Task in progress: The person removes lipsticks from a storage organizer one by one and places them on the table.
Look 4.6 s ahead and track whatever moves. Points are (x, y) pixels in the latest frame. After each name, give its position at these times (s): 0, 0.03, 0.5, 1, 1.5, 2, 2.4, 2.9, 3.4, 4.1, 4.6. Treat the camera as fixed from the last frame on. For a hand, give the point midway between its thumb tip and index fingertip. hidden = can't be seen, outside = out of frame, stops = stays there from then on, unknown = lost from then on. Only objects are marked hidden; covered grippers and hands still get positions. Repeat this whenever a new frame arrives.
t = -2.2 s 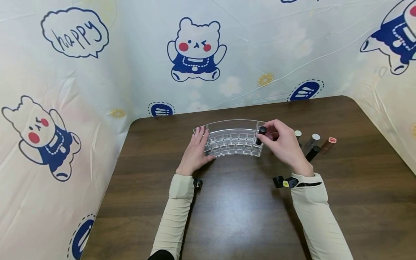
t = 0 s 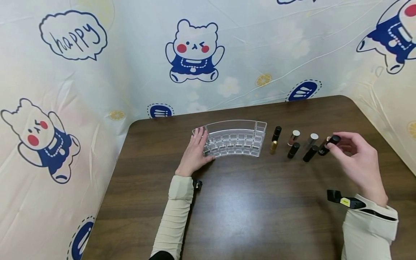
black lipstick tube: (330, 145) (330, 145) (339, 149) (338, 152) (335, 153) (332, 155) (329, 157) stops
right hand: (327, 141) (328, 142) (336, 145) (334, 149) (332, 151) (330, 153) (328, 155) (324, 155) stops

